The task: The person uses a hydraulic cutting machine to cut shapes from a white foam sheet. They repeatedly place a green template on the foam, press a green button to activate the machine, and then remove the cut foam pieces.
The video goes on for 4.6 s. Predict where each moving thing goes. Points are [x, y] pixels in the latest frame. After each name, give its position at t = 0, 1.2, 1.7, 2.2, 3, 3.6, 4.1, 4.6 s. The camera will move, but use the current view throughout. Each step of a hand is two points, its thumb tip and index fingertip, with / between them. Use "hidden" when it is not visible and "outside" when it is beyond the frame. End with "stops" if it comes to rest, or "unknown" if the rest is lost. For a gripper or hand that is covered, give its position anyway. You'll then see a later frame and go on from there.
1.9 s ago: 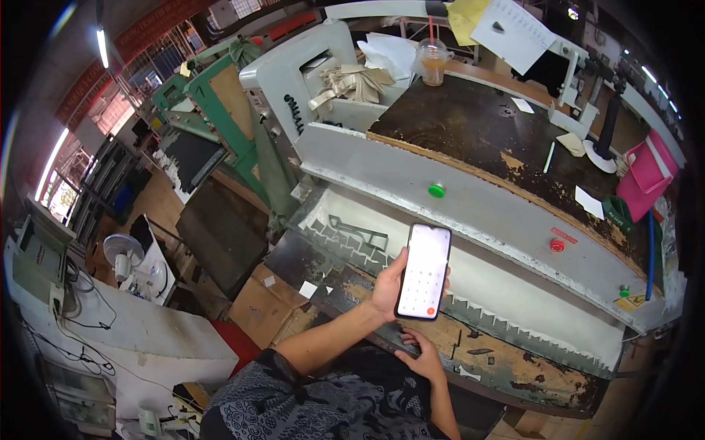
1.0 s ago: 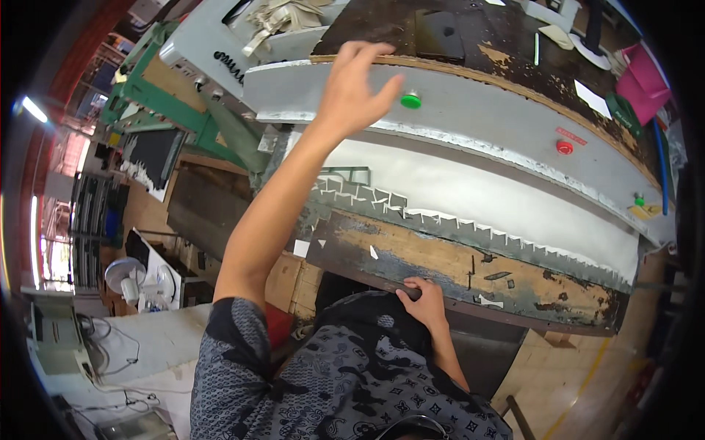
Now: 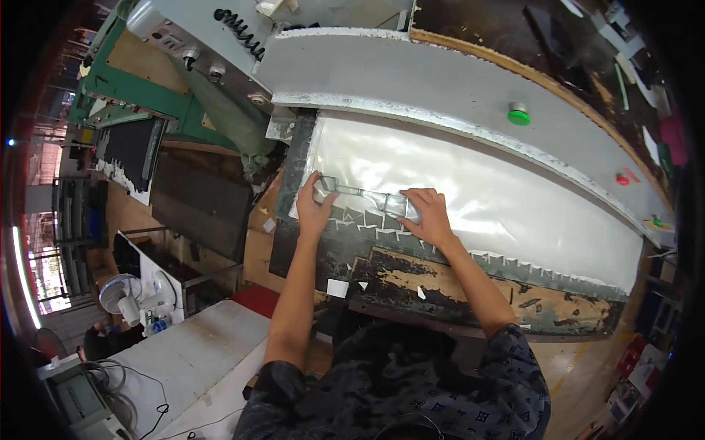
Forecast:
green metal cutting template: [366, 198] [365, 192] [367, 189] [365, 183] [366, 222] [368, 187] [361, 190] [349, 216]
left hand: [336, 195]/[318, 173] [337, 194]/[318, 177] [344, 187]/[325, 171] [317, 336]/[317, 329] [371, 214]/[384, 225] [341, 185]/[353, 173] [331, 193]/[319, 167] [337, 219]/[343, 218]
right hand: [403, 218]/[404, 192] [403, 207]/[406, 184] [411, 200]/[418, 175] [401, 190]/[407, 165] [377, 258]/[374, 236] [398, 213]/[409, 188] [397, 213]/[403, 195] [342, 260]/[325, 245]

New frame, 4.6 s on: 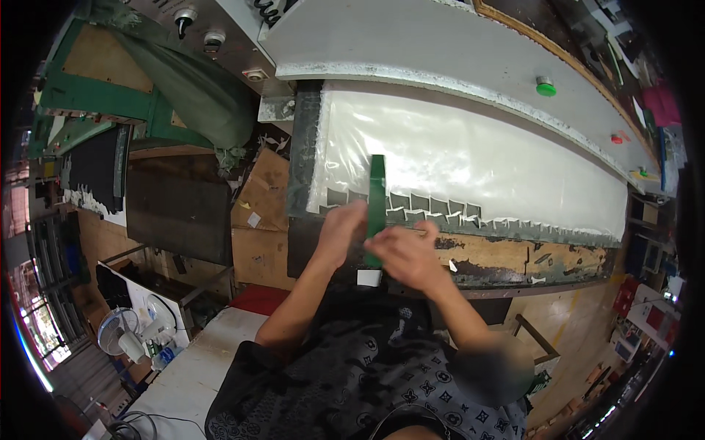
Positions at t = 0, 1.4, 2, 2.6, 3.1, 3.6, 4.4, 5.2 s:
green metal cutting template: [377, 207] [374, 193] [386, 176] [379, 179] [377, 176] [378, 176] [374, 174] [374, 170]
left hand: [369, 214]/[371, 210] [376, 203]/[381, 204] [357, 176]/[359, 148] [345, 185]/[333, 169] [339, 182]/[328, 169] stops
right hand: [383, 255]/[369, 244] [399, 228]/[401, 228] [415, 195]/[425, 170] [422, 197]/[421, 179] [418, 196]/[417, 175] stops

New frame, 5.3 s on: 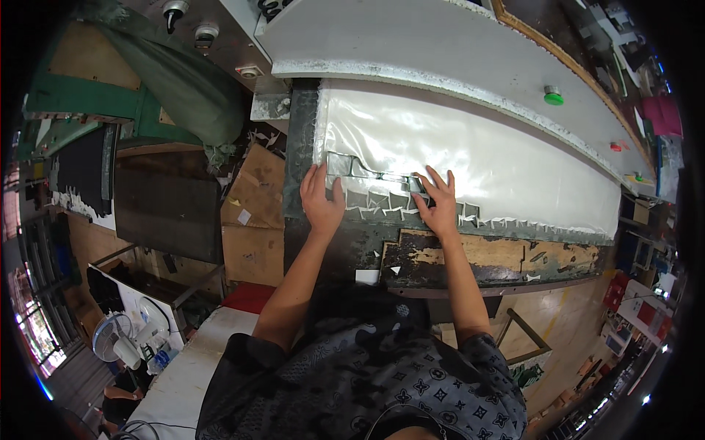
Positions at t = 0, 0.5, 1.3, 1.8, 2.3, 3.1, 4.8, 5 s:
green metal cutting template: [374, 174] [373, 157] hidden hidden hidden hidden [376, 187] [376, 184]
worn sliding press table with white sheet: [460, 227] [466, 217] [480, 177] [480, 177] [480, 177] [487, 170] [464, 239] [464, 239]
left hand: [337, 180]/[325, 163] [391, 290]/[396, 270] [390, 251]/[389, 236] [404, 239]/[403, 222] [405, 235]/[405, 220] [409, 235]/[408, 218] [160, 8]/[149, 27] [163, 3]/[146, 27]
right hand: [415, 194]/[417, 176] [436, 200]/[444, 179] [606, 214]/[607, 217] [605, 186]/[593, 194] [506, 147]/[505, 166] [432, 231]/[443, 223] [407, 204]/[416, 187] [421, 196]/[429, 181]

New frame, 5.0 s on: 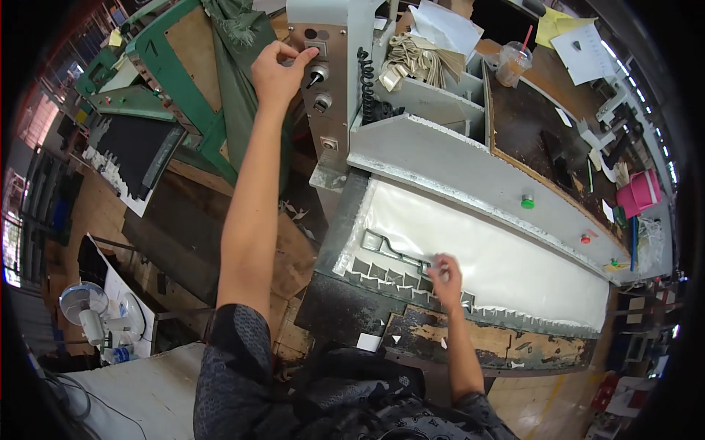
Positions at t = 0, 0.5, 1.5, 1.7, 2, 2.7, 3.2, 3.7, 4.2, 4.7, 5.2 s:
green metal cutting template: [397, 253] [397, 252] [394, 250] [388, 245] [365, 212] [399, 240] stops
left hand: [314, 53]/[294, 61] [413, 261]/[411, 255] [424, 275]/[429, 258] [403, 262]/[410, 244] [367, 184]/[351, 177] [372, 235]/[368, 212] stops
right hand: [432, 268]/[439, 256] [528, 198]/[536, 153] [442, 261]/[453, 248] [440, 261]/[450, 248] [417, 268]/[436, 248] [422, 263]/[429, 256] stops

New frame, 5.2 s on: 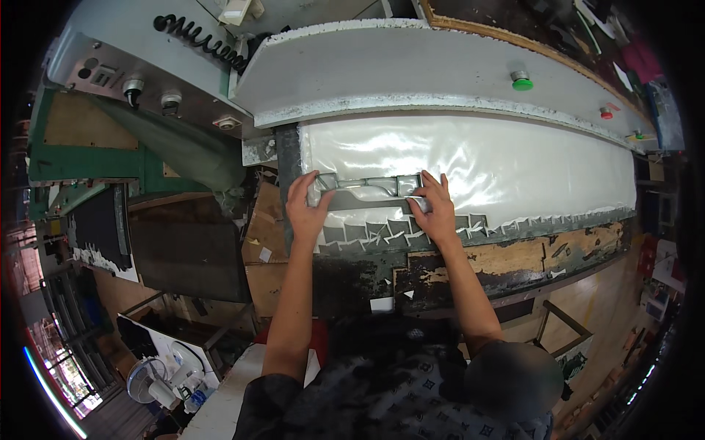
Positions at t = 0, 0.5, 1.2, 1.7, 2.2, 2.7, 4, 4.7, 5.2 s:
green metal cutting template: [369, 185] [367, 163] [367, 163] [367, 163] [367, 163] [367, 181] [373, 286] [426, 297] [360, 323]
cut white foam pieces: hidden hidden hidden hidden hidden hidden [428, 255] [557, 219] [612, 197]
worn sliding press table with white sheet: [468, 240] [469, 214] [477, 195] [477, 189] [477, 207] [482, 217] stops
left hand: [331, 191]/[315, 172] [414, 310]/[419, 292] [413, 293]/[415, 279] [411, 289]/[415, 278] [406, 292]/[407, 275] [406, 196]/[403, 168] [326, 306]/[360, 285] [340, 410]/[377, 369] [325, 335]/[340, 319]
right hand: [411, 201]/[416, 191] [457, 202]/[465, 200] [452, 260]/[460, 249] [425, 286]/[437, 275] [435, 295]/[442, 284] [418, 211]/[432, 179] [483, 221]/[462, 227] [604, 205]/[605, 208] [635, 176]/[625, 166]

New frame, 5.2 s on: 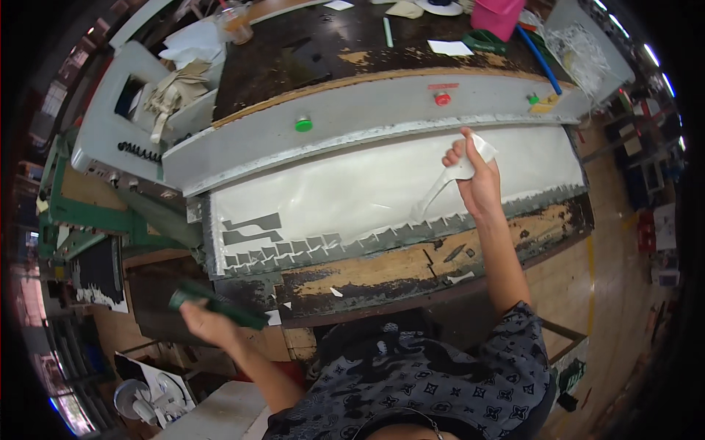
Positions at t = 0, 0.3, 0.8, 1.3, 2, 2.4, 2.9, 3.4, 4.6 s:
black smartphone: [305, 63] [305, 63] [304, 54] [266, 149] [298, 281] [327, 273] [364, 263] [362, 270] [366, 269]
green metal cutting template: [218, 305] [302, 214] [318, 214] stops
cut white foam pieces: [454, 174] [355, 54] [363, 56] stops
left hand: [187, 300]/[201, 297] [324, 204]/[312, 193] [331, 67]/[295, 55] [277, 144]/[256, 123] [288, 298]/[311, 246] [288, 275]/[339, 241] [357, 303]/[337, 234] [364, 308]/[335, 241] [363, 296]/[345, 237]
right hand: [476, 135]/[460, 134] [361, 6]/[354, 18] [362, 92]/[374, 75] [393, 275]/[395, 274] [346, 313]/[343, 252] [372, 317]/[364, 246] [401, 271]/[383, 234] [388, 290]/[386, 239] [392, 307]/[390, 240]

